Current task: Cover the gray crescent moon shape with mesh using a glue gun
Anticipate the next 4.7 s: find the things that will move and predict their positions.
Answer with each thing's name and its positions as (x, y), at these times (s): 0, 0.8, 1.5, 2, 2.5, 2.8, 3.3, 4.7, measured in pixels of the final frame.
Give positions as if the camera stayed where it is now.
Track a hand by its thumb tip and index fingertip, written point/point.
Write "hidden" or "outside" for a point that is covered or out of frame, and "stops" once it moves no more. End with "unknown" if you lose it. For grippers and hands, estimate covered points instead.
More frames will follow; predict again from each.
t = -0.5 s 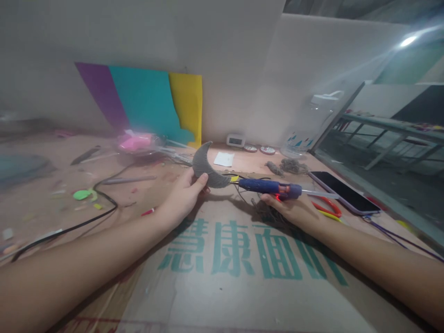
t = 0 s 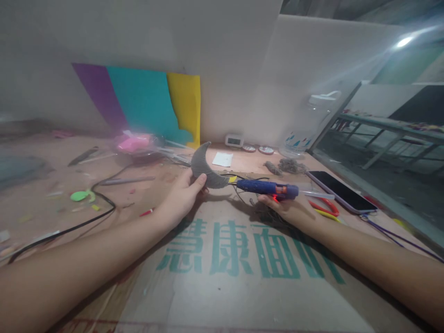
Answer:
blue hot glue gun: (267, 188) (267, 188) (267, 187) (267, 185) (268, 182) (279, 164) (280, 146) hidden
right hand: (255, 196)/(257, 197) (255, 195)/(259, 195) (257, 192)/(259, 192) (257, 193)/(258, 190) (259, 188)/(259, 190) (273, 170)/(266, 183) (273, 155)/(268, 170) unknown

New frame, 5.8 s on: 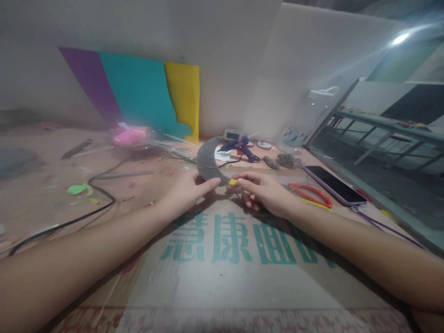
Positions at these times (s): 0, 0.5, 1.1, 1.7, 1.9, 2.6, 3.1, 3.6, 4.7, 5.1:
gray yarn-wrapped crescent moon: (207, 162) (209, 166) (211, 167) (217, 175) (217, 174) (214, 164) (209, 172) hidden (214, 168) (214, 170)
loose gray yarn: (244, 195) (240, 194) hidden hidden hidden (241, 191) (230, 197) (235, 200) (274, 198) (274, 198)
left hand: (222, 181)/(217, 186) (219, 182)/(212, 192) (221, 184)/(213, 192) (225, 193)/(220, 202) (224, 191)/(218, 201) (224, 182)/(215, 192) (228, 183)/(222, 178) unknown
right hand: (234, 181)/(231, 183) (236, 187)/(236, 185) (240, 183)/(239, 193) (238, 186)/(238, 196) (236, 188)/(235, 194) (238, 188)/(237, 193) (234, 202)/(235, 206) (235, 194)/(234, 192) (248, 173)/(251, 184) (257, 160)/(255, 157)

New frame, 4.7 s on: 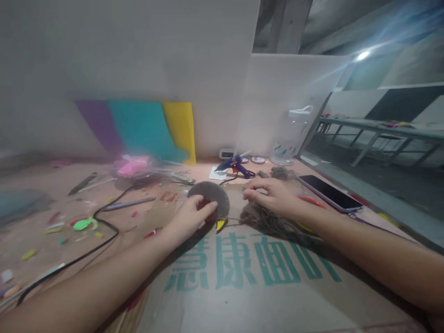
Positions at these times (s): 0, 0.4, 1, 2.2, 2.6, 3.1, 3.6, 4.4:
gray yarn-wrapped crescent moon: (212, 191) (212, 192) (213, 192) (205, 187) stops
blue hot glue gun: (234, 165) (234, 165) (232, 164) (261, 205) (258, 221) (255, 218) stops
left hand: (220, 202)/(213, 213) (219, 203)/(213, 213) (220, 203)/(214, 212) (213, 198)/(210, 209) stops
right hand: (243, 193)/(247, 202) (252, 178)/(250, 175) (231, 172)/(236, 172) (252, 216)/(253, 211) (250, 232)/(247, 223) (247, 230)/(254, 225) (245, 233)/(256, 227) (244, 232)/(259, 226)

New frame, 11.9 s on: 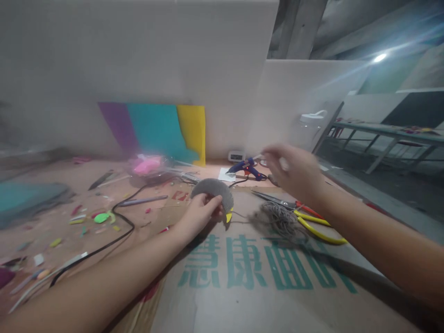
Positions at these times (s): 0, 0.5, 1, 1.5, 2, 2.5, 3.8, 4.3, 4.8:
gray yarn-wrapped crescent moon: (216, 188) (216, 187) (212, 188) (211, 187) (213, 186) (216, 186) (218, 188) (221, 192) (226, 191)
loose gray yarn: (282, 220) (282, 220) (282, 220) (282, 220) (238, 214) (237, 214) (242, 211) (240, 220) (244, 220)
left hand: (225, 196)/(220, 206) (223, 196)/(219, 204) (222, 196)/(217, 206) (221, 195)/(217, 205) (222, 195)/(218, 205) (222, 197)/(220, 210) (225, 199)/(222, 212) (228, 205)/(225, 216) (236, 221)/(230, 217)

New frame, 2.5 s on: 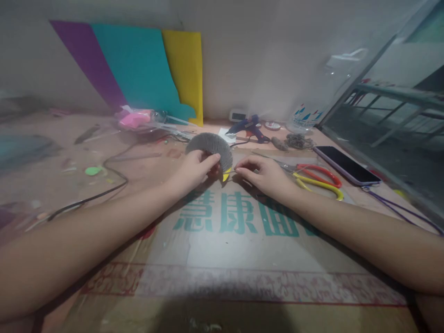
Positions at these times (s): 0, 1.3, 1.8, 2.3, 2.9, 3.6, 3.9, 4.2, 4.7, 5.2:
gray yarn-wrapped crescent moon: (213, 143) (216, 146) (219, 150) (225, 148) (221, 144) stops
left hand: (219, 156)/(217, 169) (223, 158)/(219, 171) (226, 164)/(221, 175) (233, 179)/(227, 175) (231, 181)/(231, 167) (225, 180)/(228, 166) (225, 181)/(230, 168) (228, 183)/(230, 171) (227, 176)/(227, 165) (229, 177)/(228, 167)
right hand: (237, 171)/(236, 172) (244, 162)/(238, 150) (235, 169)/(232, 167) (237, 164)/(240, 170) (236, 168)/(236, 171) (235, 170)/(236, 173) (234, 168)/(236, 174) (232, 171)/(238, 177) (234, 174)/(235, 176) (235, 174)/(235, 176)

